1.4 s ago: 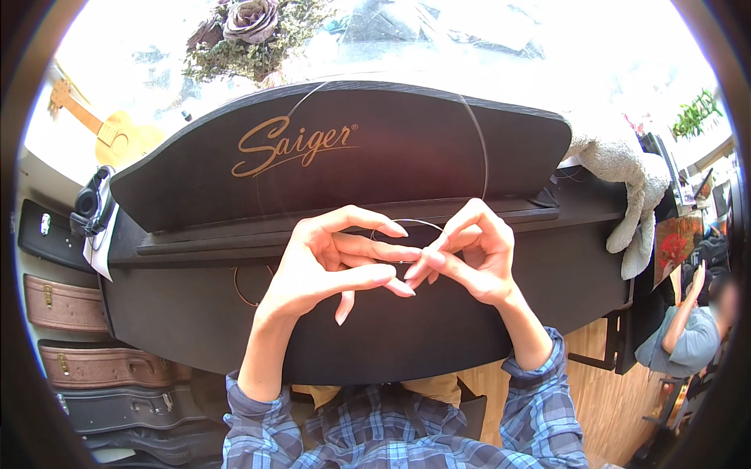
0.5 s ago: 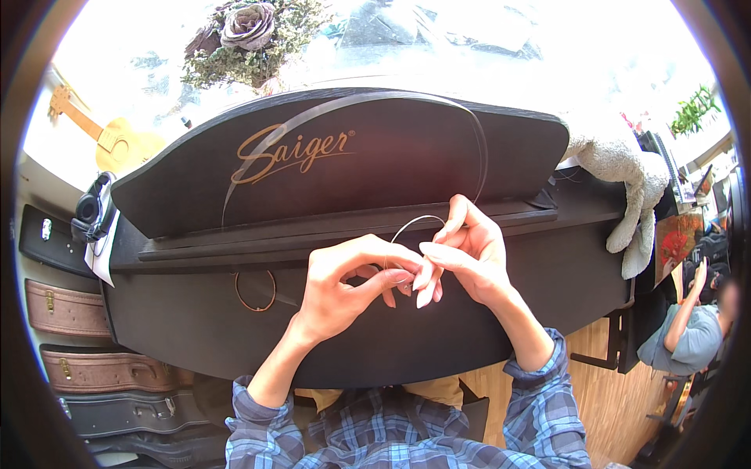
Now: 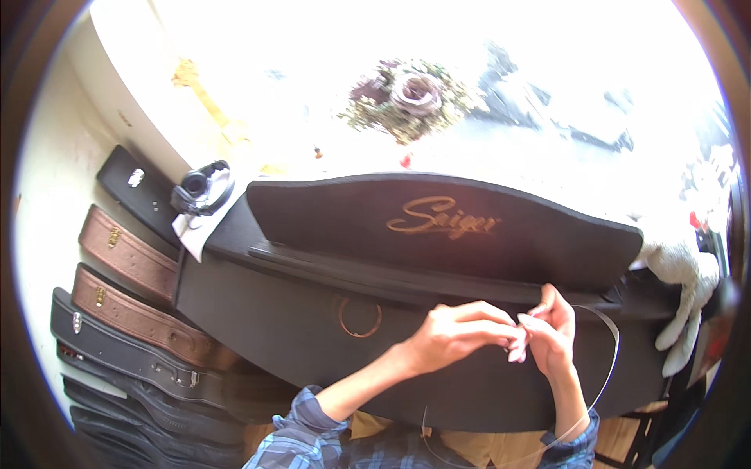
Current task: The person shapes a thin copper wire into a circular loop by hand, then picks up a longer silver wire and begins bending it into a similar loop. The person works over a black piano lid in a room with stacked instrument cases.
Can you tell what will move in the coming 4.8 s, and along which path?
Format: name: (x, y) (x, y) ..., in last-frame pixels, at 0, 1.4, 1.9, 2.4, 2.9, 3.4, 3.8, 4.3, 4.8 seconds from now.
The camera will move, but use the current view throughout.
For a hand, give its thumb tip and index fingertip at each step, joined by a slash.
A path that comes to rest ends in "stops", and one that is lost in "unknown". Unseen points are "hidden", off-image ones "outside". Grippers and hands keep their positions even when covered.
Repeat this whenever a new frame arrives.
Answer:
thin silver wire: (528, 319) (513, 291) (522, 286) (514, 291) (478, 325) (484, 334) (470, 332) (460, 332) (461, 324)
left hand: (495, 334)/(510, 328) (487, 325)/(493, 321) (487, 327)/(494, 324) (488, 344)/(491, 334) (456, 368)/(451, 367) (443, 372)/(441, 372) (442, 363)/(440, 360) (419, 361)/(418, 357) (446, 369)/(446, 354)
right hand: (524, 317)/(541, 312) (519, 312)/(530, 312) (526, 309)/(532, 312) (526, 323)/(545, 312) (495, 342)/(517, 337) (500, 345)/(518, 345) (494, 334)/(500, 327) (493, 320)/(493, 324) (492, 318)/(491, 319)

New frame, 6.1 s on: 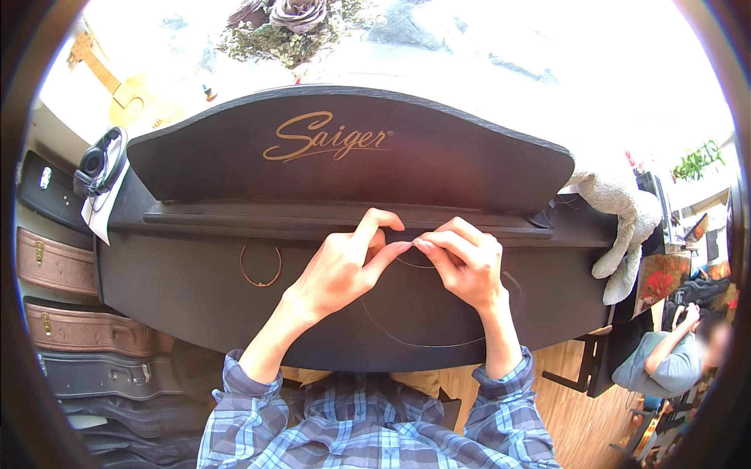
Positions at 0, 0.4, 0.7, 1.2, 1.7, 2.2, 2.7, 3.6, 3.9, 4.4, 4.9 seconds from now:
thin silver wire: (413, 263) (400, 267) (400, 222) (404, 223) (392, 267) (388, 267) (410, 287) (417, 262) (417, 280) (389, 268) (382, 250)
left hand: (400, 246)/(395, 230) (391, 236)/(380, 222) (364, 217)/(362, 197) (381, 233)/(385, 237) (385, 240)/(386, 239) (385, 242)/(383, 233) (398, 247)/(400, 243) (383, 267)/(384, 265) (374, 263)/(370, 266) (358, 233)/(358, 237) (323, 223)/(341, 209)
right hand: (420, 243)/(420, 237) (416, 245)/(415, 242) (419, 239)/(421, 247) (429, 240)/(423, 242) (418, 248)/(398, 233) (411, 252)/(391, 229) (419, 242)/(396, 216) (461, 230)/(441, 236) (486, 218)/(474, 257) (507, 217)/(486, 225) (538, 228)/(514, 241)

